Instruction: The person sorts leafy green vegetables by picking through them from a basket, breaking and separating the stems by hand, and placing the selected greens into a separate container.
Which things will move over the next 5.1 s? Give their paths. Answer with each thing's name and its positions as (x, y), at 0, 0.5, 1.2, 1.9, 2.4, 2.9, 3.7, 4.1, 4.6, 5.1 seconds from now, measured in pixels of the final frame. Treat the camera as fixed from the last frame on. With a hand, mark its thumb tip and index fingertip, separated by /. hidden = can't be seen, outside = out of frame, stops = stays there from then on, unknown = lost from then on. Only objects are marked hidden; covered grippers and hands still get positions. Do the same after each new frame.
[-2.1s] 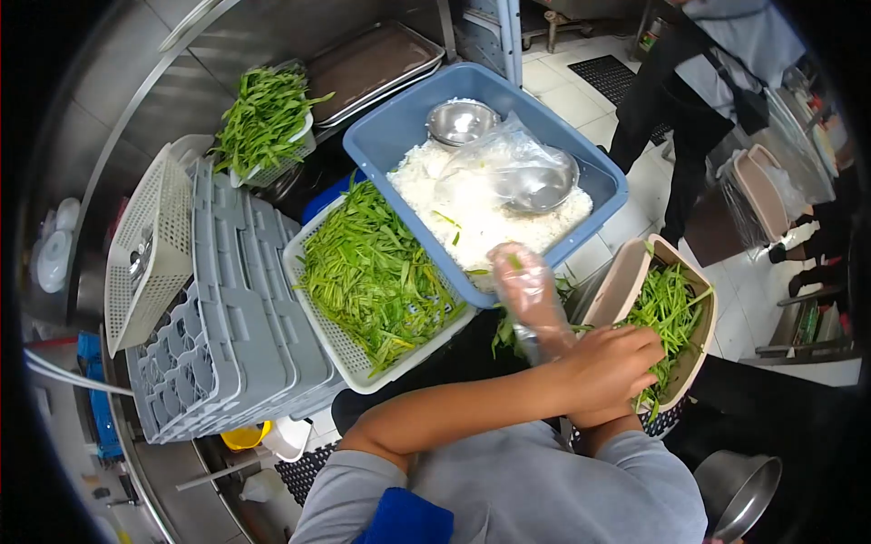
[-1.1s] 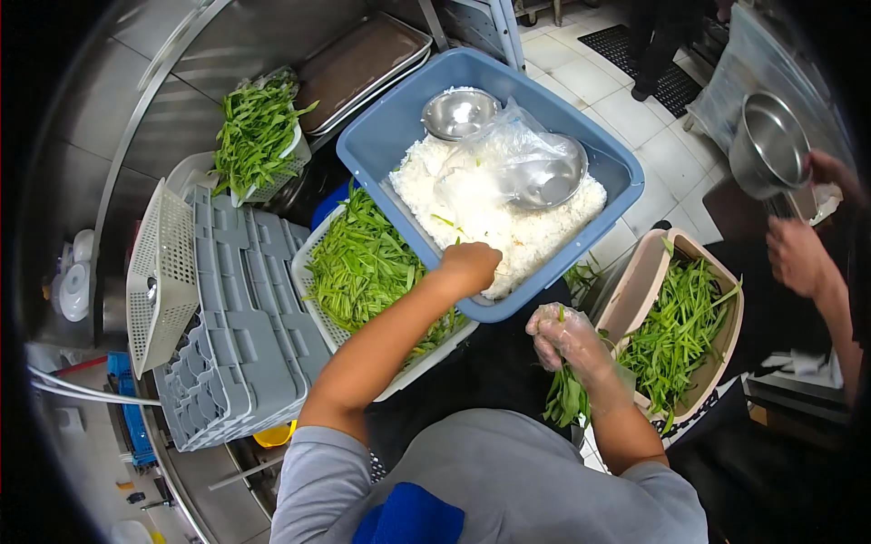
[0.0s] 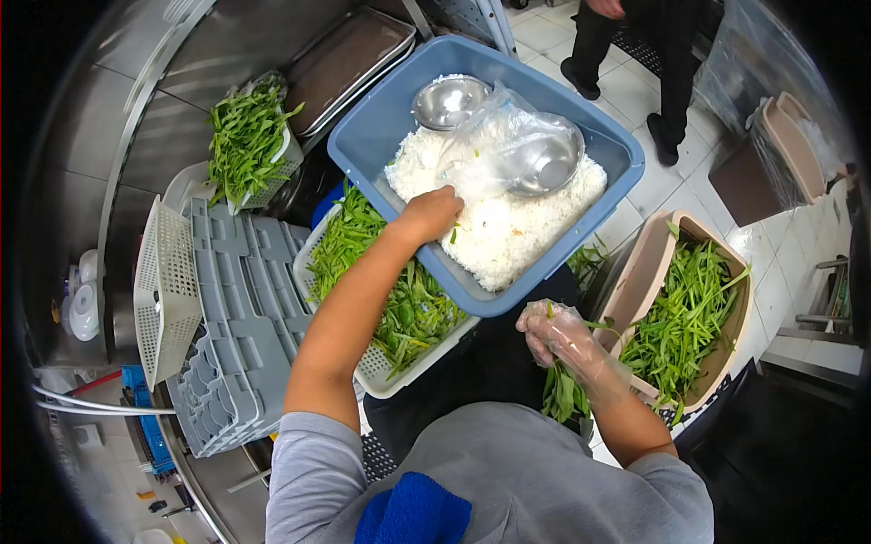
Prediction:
bunch of leafy green stems: (562, 385) (559, 387) (559, 386) (562, 384) (565, 382) (557, 403) (556, 394) stops
left hand: (451, 212)/(454, 210) (454, 227)/(455, 220) (445, 221)/(452, 217) (484, 217)/(486, 217) (480, 214)/(480, 215) (690, 319)/(707, 299) (494, 256)/(491, 253) (488, 218)/(487, 218) (486, 219)/(489, 219) (486, 208)/(485, 210)
right hand: (528, 314)/(524, 326) (526, 315)/(522, 325) (523, 316)/(522, 323) (526, 313)/(524, 323) (528, 314)/(527, 323) (514, 313)/(508, 327) (507, 337)/(515, 343) (506, 337)/(515, 345) (509, 328)/(507, 339) (508, 329)/(508, 339)

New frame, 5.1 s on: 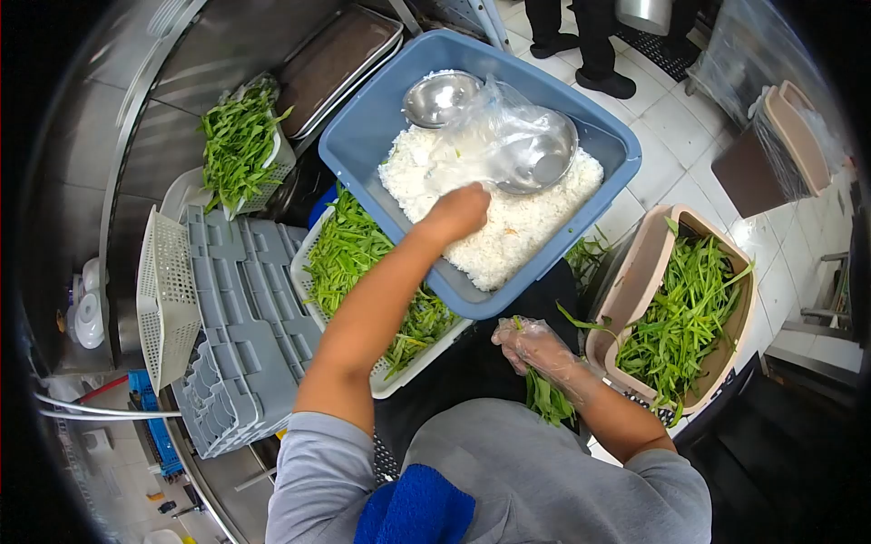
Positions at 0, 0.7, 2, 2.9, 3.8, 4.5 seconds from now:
bunch of leafy green stems: (547, 393) (544, 395) (542, 393) (531, 399) (528, 387) (517, 394)
clear plastic bag: (490, 139) (490, 141) (502, 120) (498, 129) stops
left hand: (477, 207)/(478, 208) (434, 195)/(446, 194) (501, 116)/(488, 101) (403, 336)/(404, 317) (426, 191)/(425, 188) (358, 307)/(358, 302)
right hand: (499, 331)/(501, 340) (494, 336)/(499, 345) (499, 330)/(499, 336) (479, 341)/(482, 350) (487, 335)/(483, 339) (469, 336)/(472, 345)

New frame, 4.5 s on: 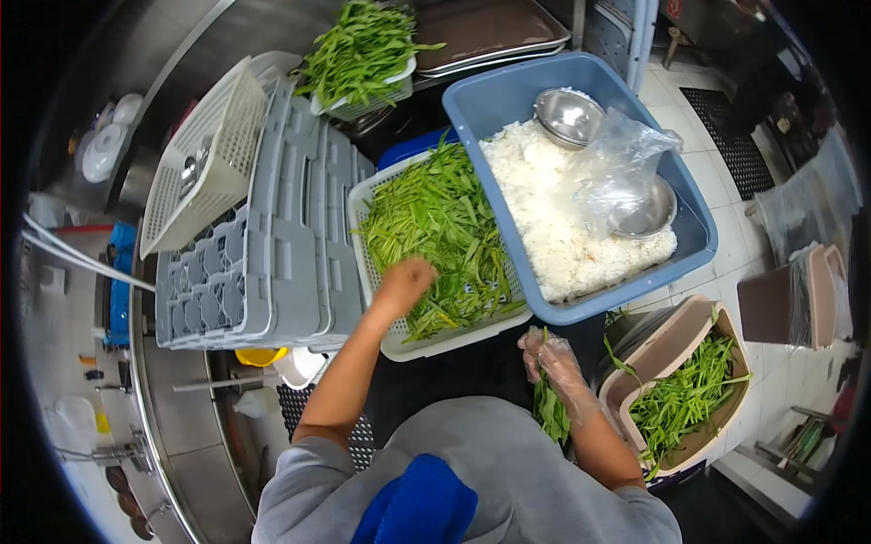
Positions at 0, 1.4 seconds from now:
bunch of leafy green stems: (550, 404) (507, 378)
left hand: (424, 261)/(424, 256) (442, 309)/(439, 292)
right hand: (532, 334)/(524, 344) (487, 292)/(492, 292)

